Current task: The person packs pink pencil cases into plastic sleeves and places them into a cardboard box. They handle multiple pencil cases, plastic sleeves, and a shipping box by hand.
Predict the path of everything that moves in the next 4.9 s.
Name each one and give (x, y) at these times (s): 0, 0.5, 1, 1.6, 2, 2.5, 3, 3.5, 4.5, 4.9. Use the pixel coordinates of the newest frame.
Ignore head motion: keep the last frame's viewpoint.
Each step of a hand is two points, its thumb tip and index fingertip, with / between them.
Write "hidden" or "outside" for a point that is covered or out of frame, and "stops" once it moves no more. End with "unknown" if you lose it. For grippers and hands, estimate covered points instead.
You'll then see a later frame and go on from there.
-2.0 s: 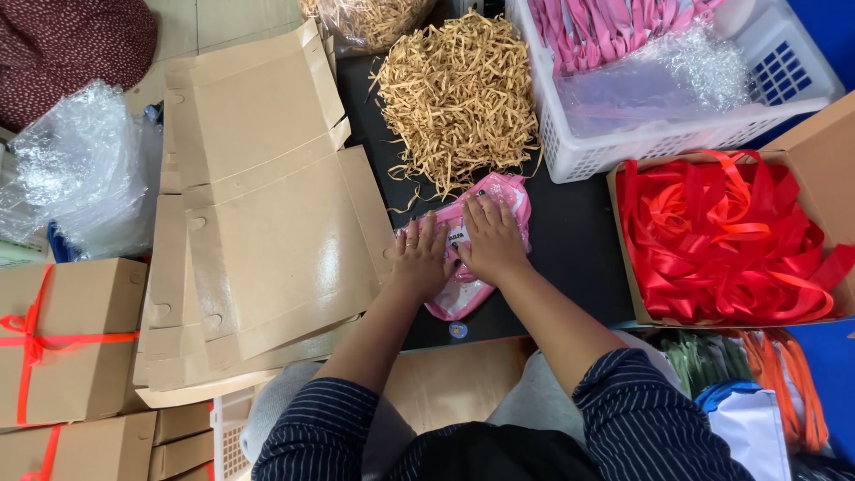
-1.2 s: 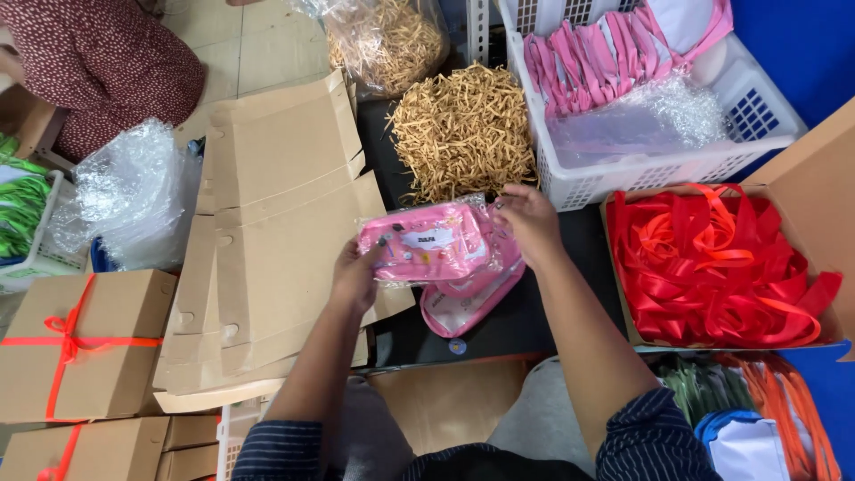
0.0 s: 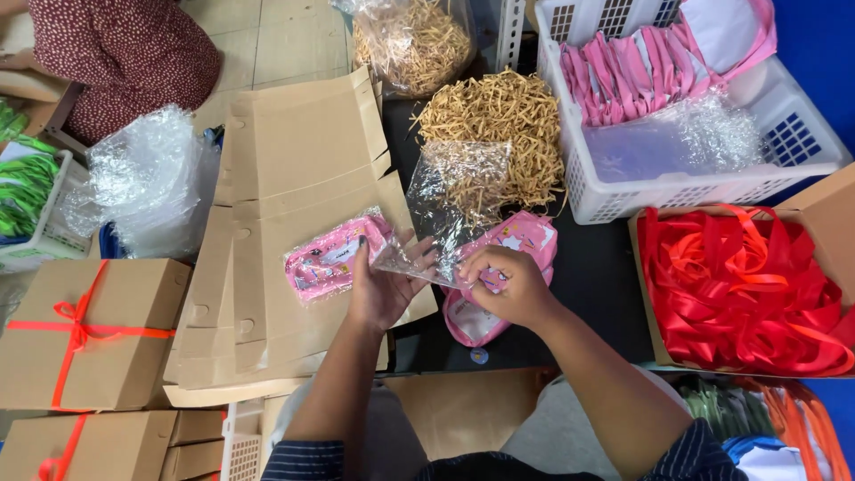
pink pencil case labeled Khansa: (518, 244) (518, 244) (518, 244) (498, 259) (494, 264) (480, 276) (469, 284) (465, 272) stops
clear plastic sleeve: (448, 211) (440, 238) (416, 243) (395, 248) (394, 238) (403, 229) (397, 227) (405, 222) (414, 218) (415, 234)
left hand: (362, 239)/(412, 232) (420, 258)/(412, 254) (378, 239)/(370, 248) (397, 253)/(381, 248) (399, 252)/(390, 243) (400, 255)/(394, 246) (401, 249)/(388, 233) (410, 250)/(390, 221) (416, 252)/(406, 217) (430, 270)/(423, 226)
right hand: (473, 281)/(471, 283) (475, 266)/(478, 218) (470, 271)/(487, 230) (518, 242)/(534, 204) (486, 295)/(477, 238) (471, 258)/(484, 258) (471, 257)/(471, 264) (474, 245)/(479, 254) (477, 241)/(480, 249) (475, 252)/(481, 255)

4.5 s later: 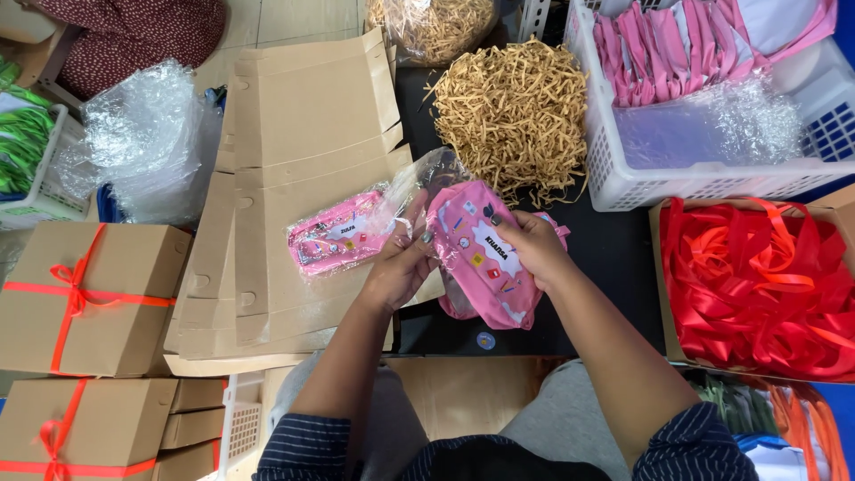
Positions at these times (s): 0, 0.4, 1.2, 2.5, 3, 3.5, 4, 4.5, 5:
pink pencil case labeled Khansa: (484, 254) (487, 260) (465, 246) (412, 209) (434, 223) (443, 231) (444, 234) (426, 220) (406, 209)
clear plastic sleeve: (432, 198) (431, 215) (421, 204) (356, 190) (360, 182) (383, 191) (391, 192) (359, 182) (368, 187)
left hand: (431, 235)/(422, 196) (446, 254)/(440, 207) (424, 243)/(389, 188) (391, 226)/(409, 206) (418, 236)/(422, 223) (435, 248)/(441, 244) (431, 249)/(437, 256) (411, 229)/(412, 217) (429, 245)/(434, 228)
right hand: (495, 225)/(498, 234) (493, 237)/(499, 241) (481, 236)/(486, 216) (499, 228)/(492, 202) (504, 222)/(493, 207) (500, 227)/(492, 217) (502, 231)/(501, 224) (506, 241)/(500, 200) (485, 244)/(478, 213)

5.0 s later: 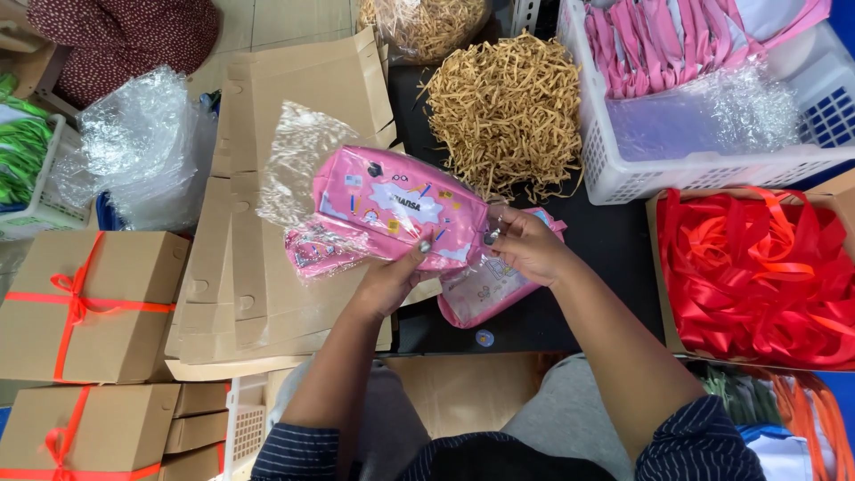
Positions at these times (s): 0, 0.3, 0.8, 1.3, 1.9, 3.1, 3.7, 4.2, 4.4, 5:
pink pencil case labeled Khansa: (399, 208) (403, 217) (463, 216) (458, 217) (461, 221) (419, 192) (457, 202) (495, 226) (518, 204) (475, 259)
clear plastic sleeve: (361, 187) (393, 208) (463, 220) (458, 221) (461, 224) (418, 195) (457, 202) (493, 225) (515, 203) (475, 259)
left hand: (424, 243)/(429, 226) (466, 280)/(466, 248) (454, 241)/(463, 251) (437, 238)/(438, 245) (443, 244)/(454, 235) (421, 254)/(398, 231) (420, 232)/(389, 207) (455, 245)/(437, 214) (446, 234)/(433, 209) (438, 254)/(422, 251)
right hand: (479, 241)/(472, 210) (481, 249)/(474, 216) (468, 253)/(466, 262) (486, 250)/(479, 231) (496, 218)/(500, 218) (481, 247)/(489, 220) (507, 219)/(517, 198) (544, 231)/(555, 221) (568, 215)/(571, 208) (520, 243)/(516, 219)

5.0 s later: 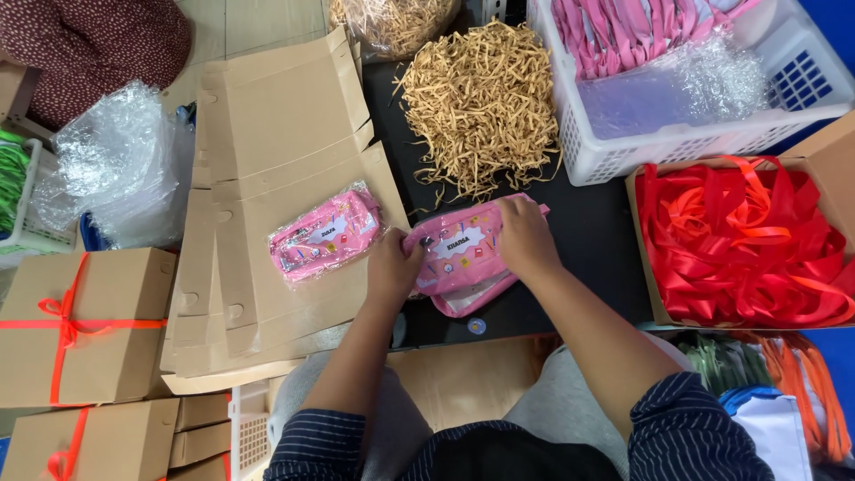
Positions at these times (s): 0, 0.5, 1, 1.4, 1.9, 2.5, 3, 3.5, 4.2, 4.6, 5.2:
pink pencil case labeled Khansa: (461, 247) (467, 250) (465, 253) (463, 251) (408, 238) (335, 235) (328, 234) stops
clear plastic sleeve: (461, 247) (467, 250) (465, 253) (463, 251) (408, 238) (335, 235) (328, 234) stops
clear plastic sleeve: hidden hidden hidden hidden hidden hidden hidden (622, 50) (421, 204) (414, 198) (427, 213)
left hand: (423, 245)/(407, 243) (457, 270)/(442, 231) (458, 277)/(441, 235) (460, 276)/(443, 234) (357, 215)/(349, 195) (353, 234)/(333, 210) (358, 233)/(348, 213) (372, 234)/(365, 213) (415, 233)/(421, 223) (415, 231)/(421, 209) (397, 218)/(410, 223)
right hand: (504, 228)/(498, 204) (470, 253)/(471, 211) (466, 256)/(469, 217) (466, 256)/(470, 219) (471, 222)/(463, 185) (632, 120)/(641, 104) (595, 151)/(618, 125) (637, 84)/(631, 57) (465, 239)/(490, 189) (491, 206)/(491, 188) (488, 192)/(484, 192)

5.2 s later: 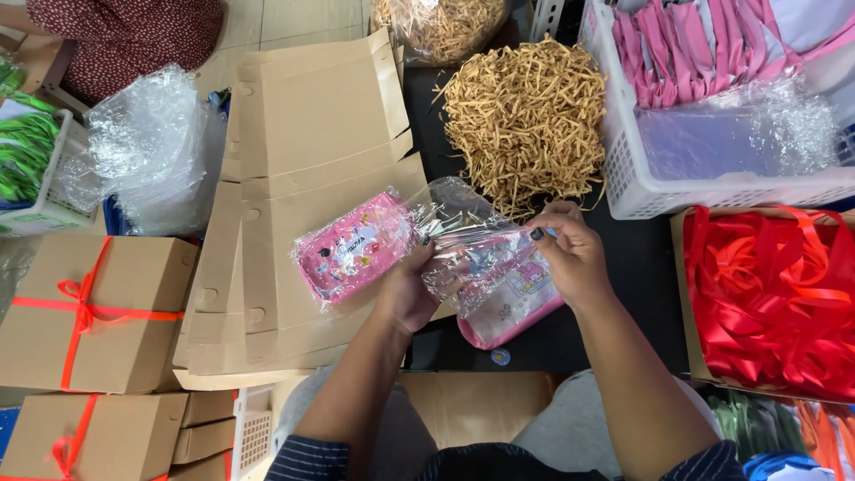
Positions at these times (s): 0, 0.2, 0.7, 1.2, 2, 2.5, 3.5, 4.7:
clear plastic sleeve: (465, 240) (463, 245) (435, 227) (444, 224) (438, 248) (453, 223) (426, 242) (406, 242)
left hand: (432, 242)/(445, 248) (434, 243)/(441, 248) (438, 250)/(458, 251) (450, 253)/(465, 257) (431, 244)/(443, 247) (413, 233)/(447, 233) (431, 257)/(436, 242) (408, 238)/(409, 227)
right hand: (534, 227)/(529, 227) (526, 234)/(521, 229) (518, 256)/(510, 244) (506, 275)/(509, 270) (494, 279)/(501, 277) (504, 280)/(493, 266) (498, 278)/(495, 248) (513, 270)/(509, 226)

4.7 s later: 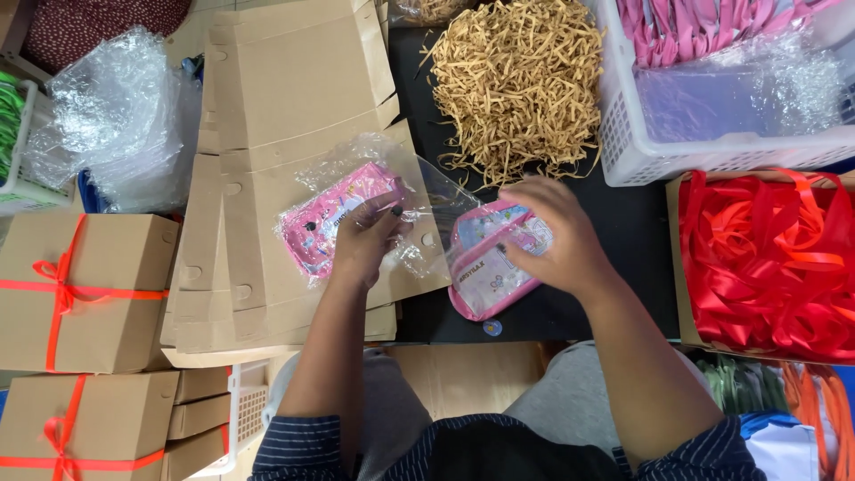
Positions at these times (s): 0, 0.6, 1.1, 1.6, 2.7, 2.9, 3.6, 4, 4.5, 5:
pink pencil case with pale bunny panel: (501, 271) (501, 271) (501, 271) (502, 276) (505, 247) (496, 247) (443, 204) (411, 194) (412, 195) (421, 215)
clear plastic sleeve: (394, 214) (404, 208) (413, 191) (387, 200) (392, 178) (423, 176) (367, 177) (373, 168) (408, 186) (421, 212)
left hand: (396, 210)/(396, 198) (387, 198)/(386, 185) (468, 236)/(464, 221) (407, 212)/(402, 215) (443, 221)/(432, 200) (460, 244)/(454, 214) (393, 206)/(411, 197) (430, 220)/(444, 213) (451, 244)/(471, 235) (404, 213)/(461, 224)
right hand: (504, 241)/(500, 195) (468, 257)/(465, 255) (479, 233)/(484, 224) (502, 274)/(495, 241) (517, 227)/(514, 217) (513, 229)/(510, 216) (524, 236)/(515, 183) (503, 225)/(500, 190) (489, 246)/(486, 205) (478, 253)/(474, 253)

